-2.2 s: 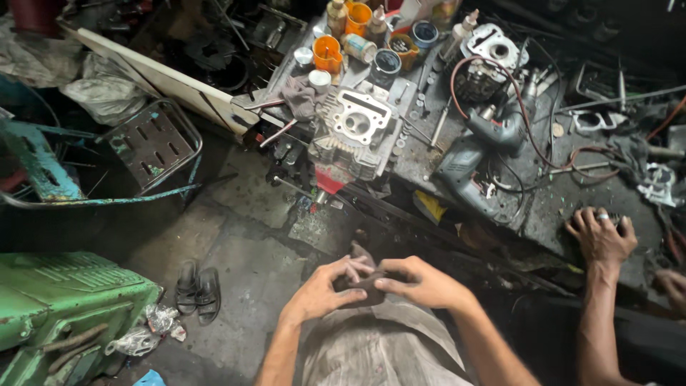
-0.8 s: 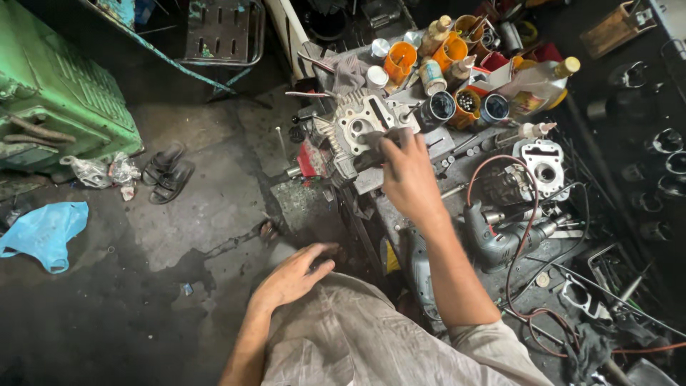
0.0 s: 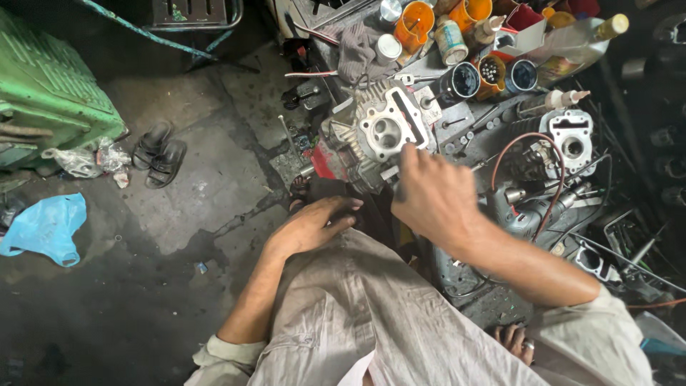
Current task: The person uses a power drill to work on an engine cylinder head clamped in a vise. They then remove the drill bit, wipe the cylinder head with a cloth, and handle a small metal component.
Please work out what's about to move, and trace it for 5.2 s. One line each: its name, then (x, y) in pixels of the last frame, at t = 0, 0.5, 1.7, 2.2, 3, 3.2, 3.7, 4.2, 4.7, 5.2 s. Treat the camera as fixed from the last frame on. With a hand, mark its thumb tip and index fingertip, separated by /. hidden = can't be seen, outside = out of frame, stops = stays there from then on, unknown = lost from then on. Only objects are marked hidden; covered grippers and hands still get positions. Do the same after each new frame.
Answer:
dark grey cloth: (403, 184) (409, 168) (417, 179) (408, 181) (406, 184) (407, 133) (397, 137) (448, 134) (409, 175) (493, 140)
left hand: (350, 223)/(356, 203) (324, 199)/(331, 189) (305, 150)/(310, 138) (295, 161)/(298, 153) (312, 178)/(313, 158) (298, 187)/(300, 169) (271, 179)/(274, 168) (256, 153)/(262, 150) (295, 139)/(298, 117) (312, 116)/(303, 123)
right hand: (411, 191)/(410, 164) (406, 172)/(409, 156) (425, 160)/(406, 147) (418, 168)/(401, 147) (409, 181)/(407, 155) (422, 157)/(401, 136) (402, 146)/(367, 117) (438, 107)/(413, 100) (418, 178)/(404, 152) (483, 149)/(487, 133)

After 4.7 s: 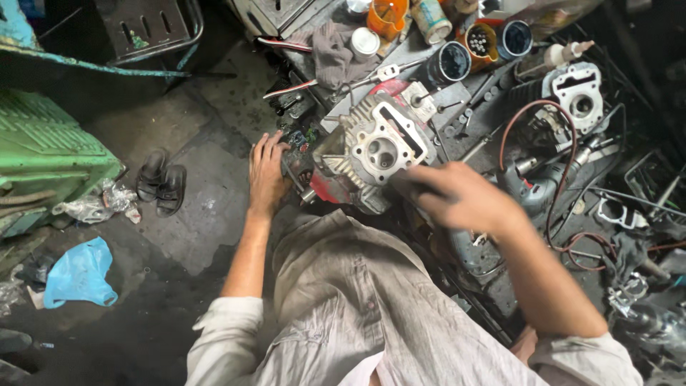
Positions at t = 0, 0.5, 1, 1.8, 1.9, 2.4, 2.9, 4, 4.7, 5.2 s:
dark grey cloth: (414, 188) (494, 125) (503, 121) stops
finned aluminium cylinder head: (382, 149) (382, 149) (382, 149) (382, 149) (382, 149) (377, 151) (414, 186) (383, 171) (381, 159) (380, 159)
steel vise handle: (293, 176) (298, 179) (325, 218) (286, 169) (287, 169) (301, 191) hidden hidden hidden hidden
left hand: (290, 168)/(287, 147) (302, 144)/(294, 153) (355, 222)/(349, 233) (269, 148)/(232, 119) (276, 141)/(242, 119) (310, 108)/(316, 112) (379, 152)/(342, 147) (432, 256)/(416, 200) (294, 197)/(317, 193) (358, 276)/(369, 268)
right hand: (425, 205)/(405, 180) (487, 150)/(488, 130) (414, 186)/(406, 172) (394, 179)/(400, 160) (394, 179)/(399, 161) (400, 187)/(389, 181) (457, 184)/(415, 163) (348, 184)/(346, 132) (425, 217)/(443, 121) (400, 209)/(424, 131)

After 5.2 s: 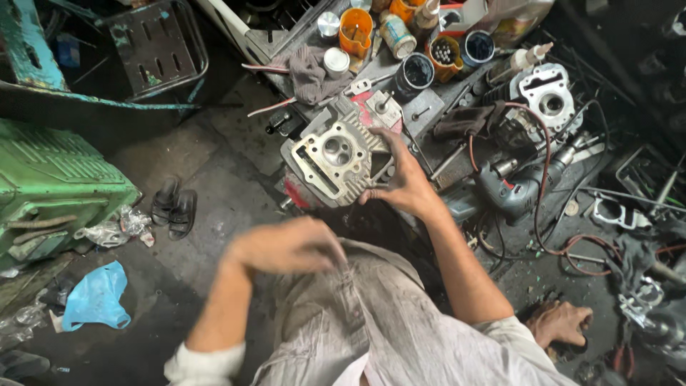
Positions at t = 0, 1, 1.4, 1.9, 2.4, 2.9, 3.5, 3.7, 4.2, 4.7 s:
steel vise handle: hidden (275, 199) (263, 176) stops
steel engine valve: hidden hidden hidden hidden hidden (251, 262) (266, 266) (259, 261) stops
left hand: (317, 268)/(329, 261) (263, 160)/(293, 164) (229, 107)/(238, 116) (329, 240)/(337, 230) (302, 260)/(300, 259) (265, 263)/(259, 261) (275, 271)/(266, 265) (269, 266)/(261, 266) (284, 260)/(286, 267) (274, 259)/(280, 244)
right hand: (358, 203)/(374, 128) (425, 152)/(421, 141) (422, 117)/(428, 103) (370, 235)/(367, 227) (422, 277)/(402, 262) (411, 104)/(419, 75) (409, 100)/(412, 84) (417, 101)/(419, 80) (414, 103)/(422, 69) (422, 100)/(425, 77)

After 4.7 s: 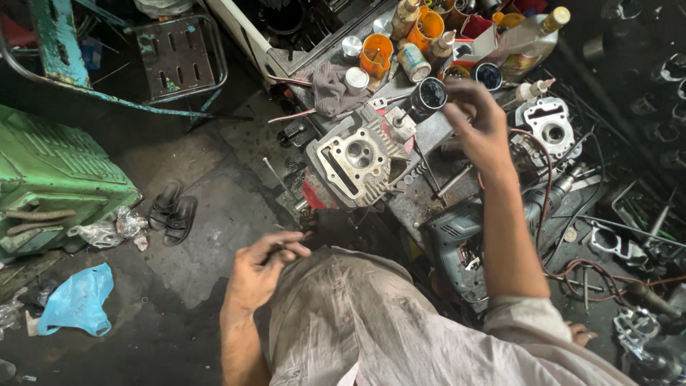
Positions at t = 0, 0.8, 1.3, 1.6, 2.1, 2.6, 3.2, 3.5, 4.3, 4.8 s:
steel engine valve: hidden (393, 212) (387, 209) (384, 211) (383, 217) (362, 208) (327, 231) (315, 229) (372, 209) (358, 211)
left hand: (294, 250)/(301, 236) (390, 231)/(390, 236) (380, 218)/(382, 224) (381, 212)/(382, 219) (391, 211)/(379, 216) (377, 214)/(352, 214) (338, 240)/(313, 237) (325, 237)/(301, 235) (379, 220)/(358, 221) (355, 254)/(362, 250)
right hand: (446, 110)/(448, 91) (452, 213)/(403, 185) (446, 213)/(395, 186) (442, 233)/(393, 187) (419, 247)/(404, 186) (443, 176)/(445, 155) (434, 121)/(433, 108) (443, 127)/(460, 95) (418, 232)/(396, 218) (367, 223)/(360, 200)

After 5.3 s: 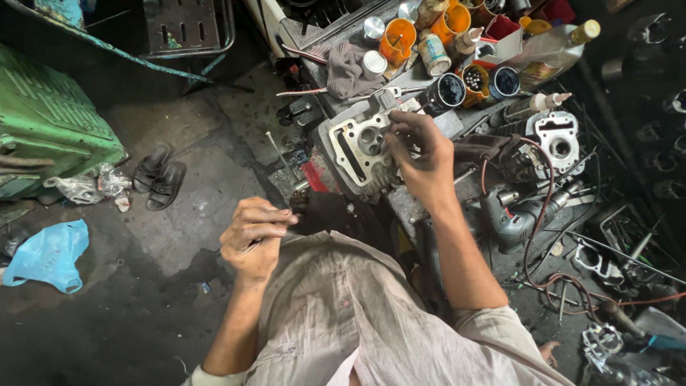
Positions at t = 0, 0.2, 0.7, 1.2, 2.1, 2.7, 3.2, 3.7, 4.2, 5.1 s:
steel engine valve: (384, 135) (380, 140) (372, 140) (369, 135) stops
steel engine valve: (253, 243) (251, 247) (282, 245) hidden hidden (343, 191) (401, 167) (409, 162) (441, 171) (456, 260)
short grey tube: hidden hidden hidden hidden hidden (449, 163) (407, 186) (416, 166) (439, 180) (450, 266)
left hand: (289, 215)/(281, 230) (284, 218)/(277, 232) (315, 227)/(310, 233) (324, 219)/(323, 223) (351, 194)/(353, 196) (365, 193)/(367, 176) (395, 183)/(395, 163) (406, 180)/(405, 156) (435, 182)/(440, 159) (445, 261)/(454, 254)
right hand: (387, 138)/(394, 116) (382, 140)/(386, 120) (380, 151)/(375, 135) (429, 168)/(424, 138) (483, 114)/(506, 113) (449, 168)/(440, 165) (412, 190)/(415, 188) (416, 166)/(429, 156) (439, 181)/(444, 177) (450, 265)/(458, 268)

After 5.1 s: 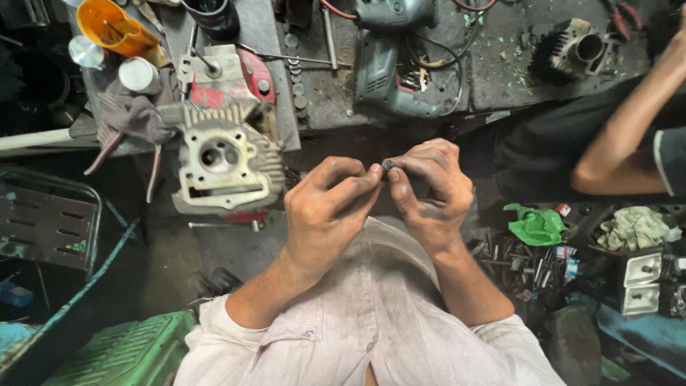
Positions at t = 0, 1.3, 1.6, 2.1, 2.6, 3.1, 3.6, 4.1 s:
steel engine valve: (386, 165) (626, 310) (588, 268) hidden hidden hidden hidden hidden
short grey tube: (390, 170) (638, 318) hidden hidden hidden hidden hidden hidden
left hand: (380, 181)/(375, 173) (609, 317)/(613, 302) (577, 267)/(594, 262) (615, 278)/(598, 278) outside/(674, 311) outside outside outside
right hand: (389, 168)/(396, 163) (625, 321)/(644, 314) (593, 287)/(590, 276) (599, 283)/(591, 280) (685, 328)/outside outside outside outside

